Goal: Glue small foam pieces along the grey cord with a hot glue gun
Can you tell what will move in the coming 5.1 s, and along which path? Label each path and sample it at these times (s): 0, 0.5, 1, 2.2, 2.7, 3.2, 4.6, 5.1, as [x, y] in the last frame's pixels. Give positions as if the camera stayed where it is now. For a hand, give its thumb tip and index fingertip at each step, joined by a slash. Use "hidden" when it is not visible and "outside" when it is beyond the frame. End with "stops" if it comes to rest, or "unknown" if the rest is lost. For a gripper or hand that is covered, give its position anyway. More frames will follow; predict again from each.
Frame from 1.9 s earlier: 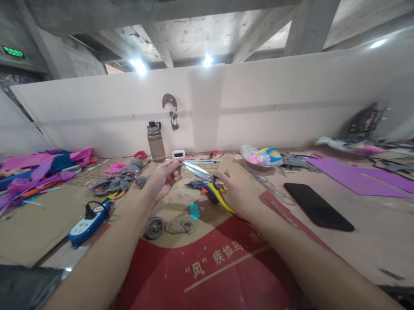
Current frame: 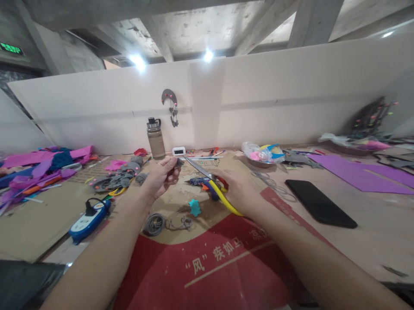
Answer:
left hand: [177, 158]/[178, 164] [176, 158]/[178, 164] [176, 158]/[179, 165] [175, 158]/[177, 165] [174, 157]/[177, 163] [184, 167]/[182, 154] [177, 163]/[175, 163] [182, 165]/[181, 161]

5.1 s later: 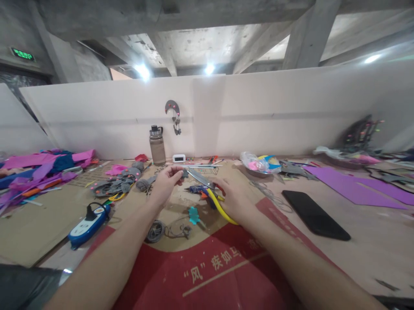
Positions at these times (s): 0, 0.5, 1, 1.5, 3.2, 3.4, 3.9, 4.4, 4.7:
yellow and red handled scissors: [210, 189] [210, 187] [209, 188] [209, 190] [211, 187] [217, 181] [218, 178] [229, 175] [227, 174]
small grey foam piece: [184, 174] [181, 172] [182, 172] [180, 173] [180, 173] [186, 176] [205, 189] [204, 189] [200, 186]
left hand: [184, 172]/[183, 169] [182, 170]/[181, 167] [182, 170]/[181, 167] [180, 171]/[180, 168] [181, 173]/[180, 168] [188, 176]/[188, 173] [206, 193]/[208, 187] [203, 188]/[203, 184] [200, 183]/[199, 179]
right hand: [212, 196]/[209, 183] [220, 192]/[213, 181] [219, 193]/[212, 181] [216, 194]/[210, 184] [214, 195]/[209, 183] [212, 189]/[212, 179] [209, 192]/[212, 177] [217, 181]/[221, 173] [216, 183]/[220, 174]

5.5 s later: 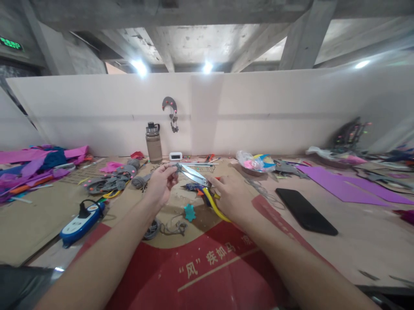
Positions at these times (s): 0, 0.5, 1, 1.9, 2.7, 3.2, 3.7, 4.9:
yellow and red handled scissors: [206, 186] [206, 187] [205, 186] [205, 186] [206, 187] [210, 182] [210, 181] [221, 175]
small grey foam piece: [179, 168] [180, 169] [180, 169] [178, 167] [179, 168] [182, 168] [185, 170] [201, 184]
left hand: [179, 168]/[175, 167] [180, 169]/[175, 168] [179, 169]/[175, 169] [179, 167]/[175, 166] [179, 167]/[175, 167] [183, 170]/[180, 166] [186, 171]/[185, 167] [203, 190]/[202, 176]
right hand: [214, 189]/[206, 178] [213, 190]/[207, 180] [215, 191]/[208, 180] [214, 190]/[208, 180] [213, 192]/[207, 183] [211, 190]/[208, 178] [208, 187]/[207, 180] [208, 182]/[210, 172]

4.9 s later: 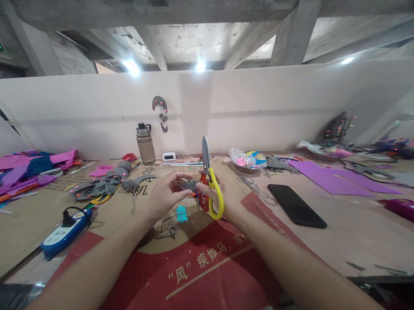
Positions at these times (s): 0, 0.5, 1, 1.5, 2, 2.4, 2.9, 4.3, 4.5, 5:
yellow and red handled scissors: [210, 175] [211, 175] [219, 171] [214, 174] [214, 172] [219, 177] [222, 181] [225, 188] stops
small grey foam piece: [191, 185] [194, 185] [199, 177] [186, 178] [169, 167] [156, 180] [148, 190] stops
left hand: [192, 192]/[192, 177] [193, 189]/[191, 180] [185, 178]/[187, 184] [187, 181]/[187, 185] [171, 171]/[169, 177] [159, 182]/[155, 188] [153, 185]/[148, 187] [189, 192]/[195, 207] [187, 188]/[192, 200] [192, 190]/[192, 195]
right hand: [197, 184]/[200, 173] [198, 184]/[202, 174] [206, 177]/[209, 167] [202, 181]/[206, 173] [207, 179]/[211, 171] [218, 183]/[217, 175] [227, 188]/[227, 179] [196, 200]/[184, 187] [196, 193]/[188, 185] [196, 189]/[196, 199]

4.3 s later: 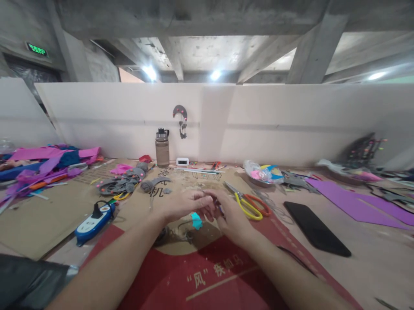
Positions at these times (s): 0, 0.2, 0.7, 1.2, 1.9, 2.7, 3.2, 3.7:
grey cord: [171, 234] [171, 234] [171, 234] [171, 234] [171, 234] [171, 234] [176, 224] [155, 221]
left hand: [212, 199]/[216, 213] [210, 195]/[212, 206] [213, 197]/[211, 202] [206, 189]/[202, 190] [197, 178]/[196, 187] [193, 174]/[196, 182] [198, 179]/[207, 197] [173, 209]/[177, 216]
right hand: [216, 208]/[205, 193] [216, 201]/[208, 192] [215, 196]/[214, 206] [204, 188]/[201, 183] [217, 179]/[206, 182] [193, 222]/[192, 222] [207, 194]/[206, 195] [285, 166]/[297, 161]

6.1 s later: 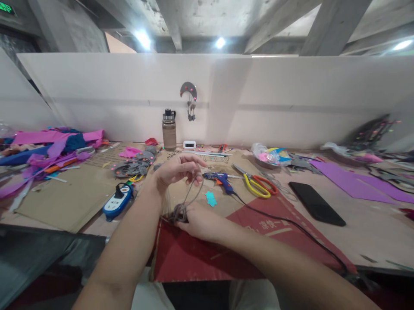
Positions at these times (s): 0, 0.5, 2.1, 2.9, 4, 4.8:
grey cord: [180, 211] [164, 227] [215, 216] [215, 214] [204, 201] [201, 200]
small teal foam piece: [211, 199] [211, 199] hidden [218, 187] [205, 156] [197, 152]
left hand: [196, 164]/[205, 167] [203, 158]/[204, 162] unknown
right hand: [177, 226]/[179, 222] [216, 256]/[205, 245] [228, 171]/[224, 175] [227, 175]/[222, 174] [225, 182]/[225, 178] [219, 168]/[218, 160]

